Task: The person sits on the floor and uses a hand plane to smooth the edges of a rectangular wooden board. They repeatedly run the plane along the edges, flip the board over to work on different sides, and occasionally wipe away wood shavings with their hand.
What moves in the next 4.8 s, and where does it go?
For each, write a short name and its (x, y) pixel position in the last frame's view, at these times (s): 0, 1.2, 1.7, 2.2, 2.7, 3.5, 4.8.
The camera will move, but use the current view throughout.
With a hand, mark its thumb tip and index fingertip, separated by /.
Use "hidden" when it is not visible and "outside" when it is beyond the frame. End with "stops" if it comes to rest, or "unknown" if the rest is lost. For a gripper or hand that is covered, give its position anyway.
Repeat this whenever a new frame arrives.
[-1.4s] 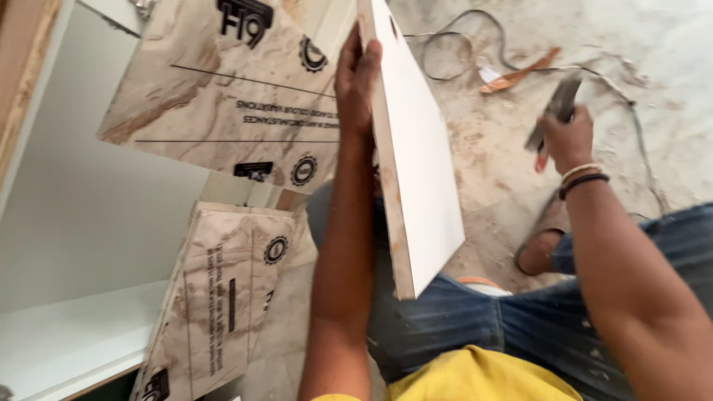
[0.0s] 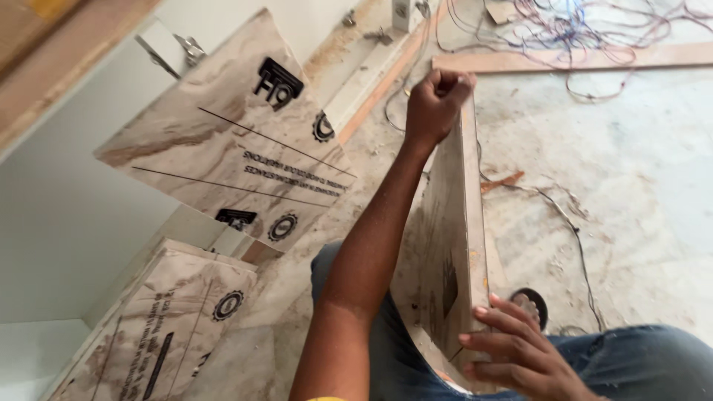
rectangular laminated wooden board: (451, 228) (442, 168) (433, 157) (448, 175) (432, 202) (436, 220) (471, 226)
left hand: (471, 78)/(463, 82) (517, 101)/(529, 79) (492, 90)/(479, 81) (499, 54)/(490, 64) (388, 51)/(388, 75) (434, 121)/(410, 95) (439, 124)/(440, 138)
right hand: (484, 390)/(469, 358) (446, 301)/(442, 266) (437, 276)/(447, 279) (466, 286)/(481, 297) (470, 298)/(483, 285) (455, 243)/(467, 229) (488, 290)/(505, 255)

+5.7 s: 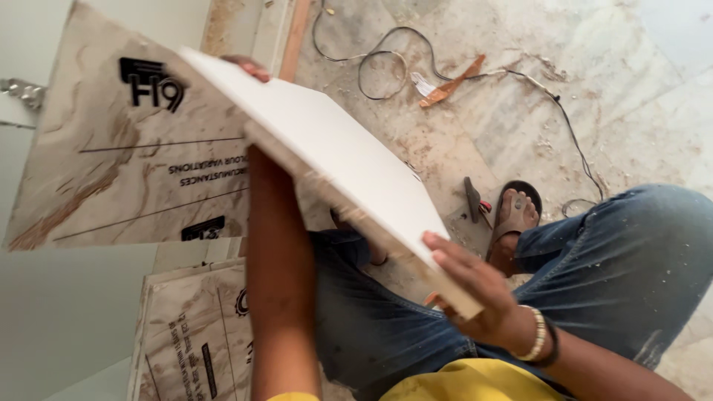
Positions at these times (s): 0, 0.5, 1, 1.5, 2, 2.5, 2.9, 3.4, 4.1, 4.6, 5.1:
rectangular laminated wooden board: (334, 173) (389, 158) (381, 160) (387, 166) (391, 176) (372, 182) (359, 158) (360, 161) (340, 154) (375, 177) (388, 167)
left hand: (223, 102)/(234, 61) (251, 22)/(282, 28) (474, 206)/(455, 159) (361, 71)/(326, 23) (421, 149)/(411, 141) (418, 132)/(411, 122) (113, 59)/(145, 46) (317, 55)/(296, 45) (111, 47)/(163, 74) (370, 81)/(355, 69) (382, 76)/(373, 88)
right hand: (429, 297)/(433, 251) (479, 240)/(487, 223) (496, 237)/(510, 214) (490, 237)/(504, 211) (495, 236)/(499, 208) (437, 203)/(427, 141) (423, 188)/(421, 145) (429, 186)/(431, 143) (419, 185)/(420, 142) (409, 153)/(419, 142) (439, 146)/(453, 151)

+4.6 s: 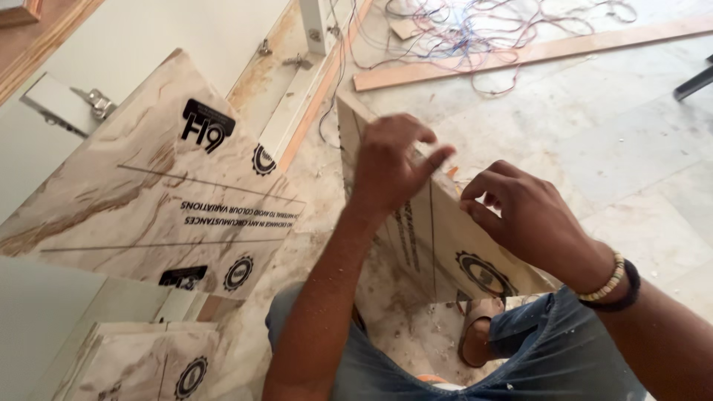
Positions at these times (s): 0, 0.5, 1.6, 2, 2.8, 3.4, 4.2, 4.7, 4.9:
rectangular laminated wooden board: (435, 223) (443, 218) (458, 222) (461, 223) (438, 166) (440, 185) (436, 209) stops
small black and red hand plane: hidden hidden hidden hidden hidden hidden (568, 262) (530, 219) (545, 232)
left hand: (456, 150)/(433, 143) (457, 150)/(437, 160) (455, 152)/(440, 160) (458, 151)/(444, 159) (495, 189)/(460, 190) (499, 187)/(463, 184) (495, 171)/(464, 169) (460, 136)/(448, 154) (452, 133)/(443, 137)
right hand: (465, 207)/(469, 202) (486, 207)/(494, 212) (537, 293)/(542, 270) (552, 276)/(559, 281) (442, 225)/(444, 230) (477, 199)/(473, 202) (575, 304)/(569, 267) (543, 251)/(540, 229) (563, 264)/(549, 233)

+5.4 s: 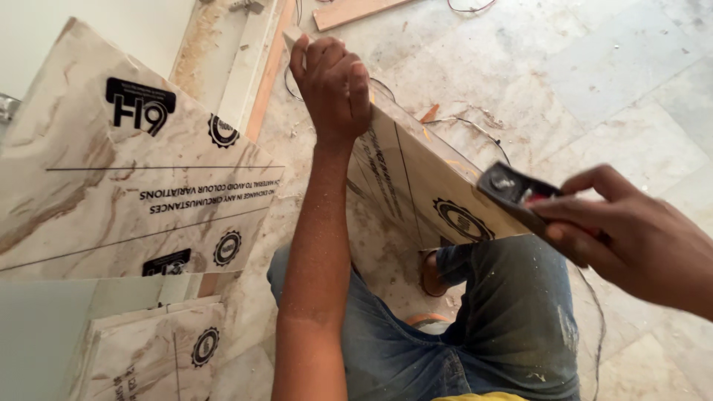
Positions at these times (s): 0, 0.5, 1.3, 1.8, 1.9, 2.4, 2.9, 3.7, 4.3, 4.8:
small black and red hand plane: (530, 203) (469, 165) (543, 221) (501, 195) (545, 219) (540, 212) (487, 178) (456, 161) (335, 91) (571, 240)
left hand: (355, 61)/(361, 75) (350, 63)/(355, 82) (353, 70)/(357, 84) (348, 68)/(354, 85) (346, 68)/(352, 81) (356, 68)/(358, 79) (277, 57)/(264, 38) (286, 71)/(322, 81) (278, 75)/(316, 94) (275, 75)/(313, 97)
right hand: (554, 235)/(538, 214) (485, 202)/(478, 179) (556, 266)/(543, 233) (519, 236)/(506, 210) (551, 262)/(540, 230) (548, 255)/(536, 227) (488, 211)/(481, 185) (470, 199)/(463, 175) (346, 114)/(348, 103) (581, 267)/(569, 245)

